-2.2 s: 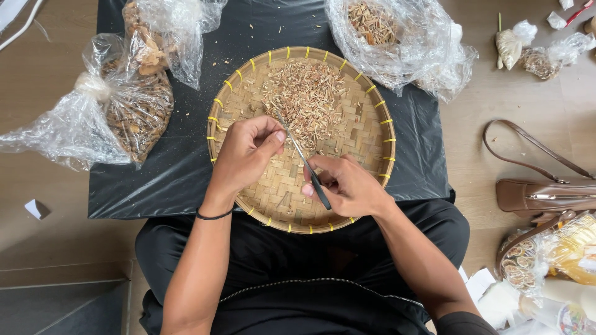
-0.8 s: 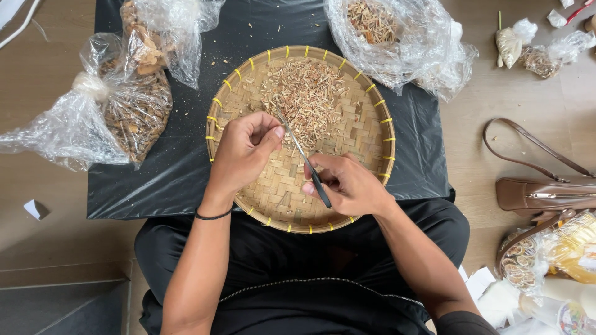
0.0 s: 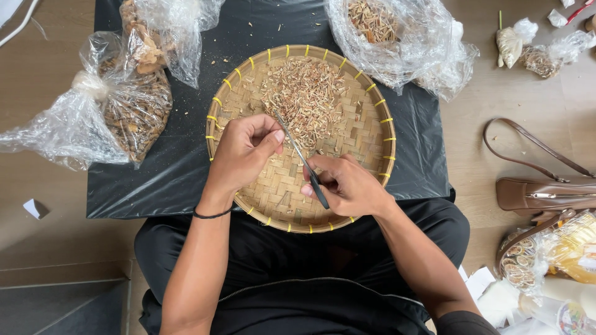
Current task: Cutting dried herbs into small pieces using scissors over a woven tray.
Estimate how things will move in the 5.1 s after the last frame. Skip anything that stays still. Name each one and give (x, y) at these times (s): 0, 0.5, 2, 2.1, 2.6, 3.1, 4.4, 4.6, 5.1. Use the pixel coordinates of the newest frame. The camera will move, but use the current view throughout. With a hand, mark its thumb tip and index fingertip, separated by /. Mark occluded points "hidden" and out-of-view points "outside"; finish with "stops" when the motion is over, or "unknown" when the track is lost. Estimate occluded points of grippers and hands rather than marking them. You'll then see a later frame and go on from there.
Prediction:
black-handled scissors: (305, 164) (306, 165) (306, 165) (306, 165) (306, 166) (304, 165) (305, 165) (305, 164) (330, 152)
left hand: (283, 132)/(284, 143) (281, 132)/(285, 140) (281, 127)/(285, 135) (280, 128)/(284, 134) (280, 132)/(284, 138) (282, 137)/(284, 144) (280, 138)/(283, 146) (280, 138)/(283, 146) (274, 133)/(272, 142)
right hand: (306, 185)/(306, 185) (304, 187)/(308, 186) (307, 187)/(307, 186) (307, 187)/(306, 184) (306, 190)/(307, 186) (303, 190)/(308, 186) (304, 187)/(308, 186) (305, 188)/(306, 186) (324, 170)/(327, 169)

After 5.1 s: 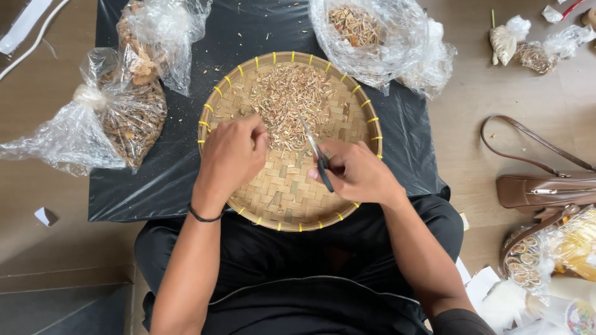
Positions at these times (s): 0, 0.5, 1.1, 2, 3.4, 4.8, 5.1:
black-handled scissors: (317, 154) (330, 145) (330, 149) (330, 150) (330, 151) (326, 149) (315, 155)
pale dried herb chunk: hidden hidden hidden hidden hidden (278, 115) (258, 161)
left hand: (262, 137)/(261, 146) (353, 15)/(341, 39) (357, 41)/(381, 47) (338, 27)/(351, 41) (348, 42)/(342, 56) (267, 118)/(282, 117) (252, 156)/(256, 156)
right hand: (311, 171)/(315, 171) (327, 167)/(347, 165) (337, 169)/(344, 165) (334, 170)/(342, 166) (330, 171)/(343, 165) (322, 169)/(331, 166) (315, 173)/(315, 170)

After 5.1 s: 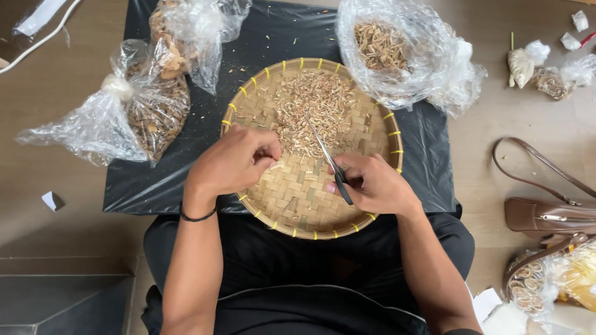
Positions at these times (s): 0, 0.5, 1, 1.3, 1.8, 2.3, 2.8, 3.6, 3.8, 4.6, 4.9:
orange-brown dried herb piece: hidden hidden hidden (291, 136) (301, 134) (301, 138) (301, 137) (304, 142) (304, 142) (300, 137) (301, 137)
pale dried herb chunk: (277, 165) (267, 178) stops
left hand: (270, 159)/(274, 160) (270, 168)/(271, 173) (260, 151)/(266, 154) (288, 135)/(290, 136) (297, 130)/(298, 132) (297, 133)/(301, 136) (296, 131)/(300, 135) (297, 136)/(300, 142) (298, 137)/(301, 143) (296, 132)/(301, 138) (297, 132)/(300, 140)
right hand: (331, 181)/(331, 178) (326, 187)/(327, 181) (328, 192)/(330, 185) (328, 192)/(329, 187) (322, 197)/(321, 190) stops

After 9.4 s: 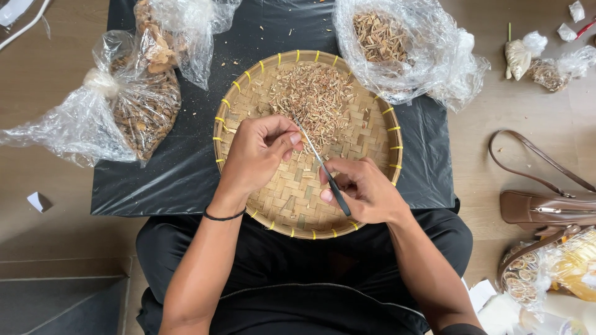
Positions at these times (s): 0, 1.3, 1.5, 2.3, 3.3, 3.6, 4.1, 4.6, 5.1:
left hand: (300, 134)/(304, 144) (298, 132)/(303, 138) (299, 133)/(303, 137) (299, 133)/(303, 138) (292, 127)/(297, 130) (294, 129)/(296, 130) (297, 130)/(300, 133) stops

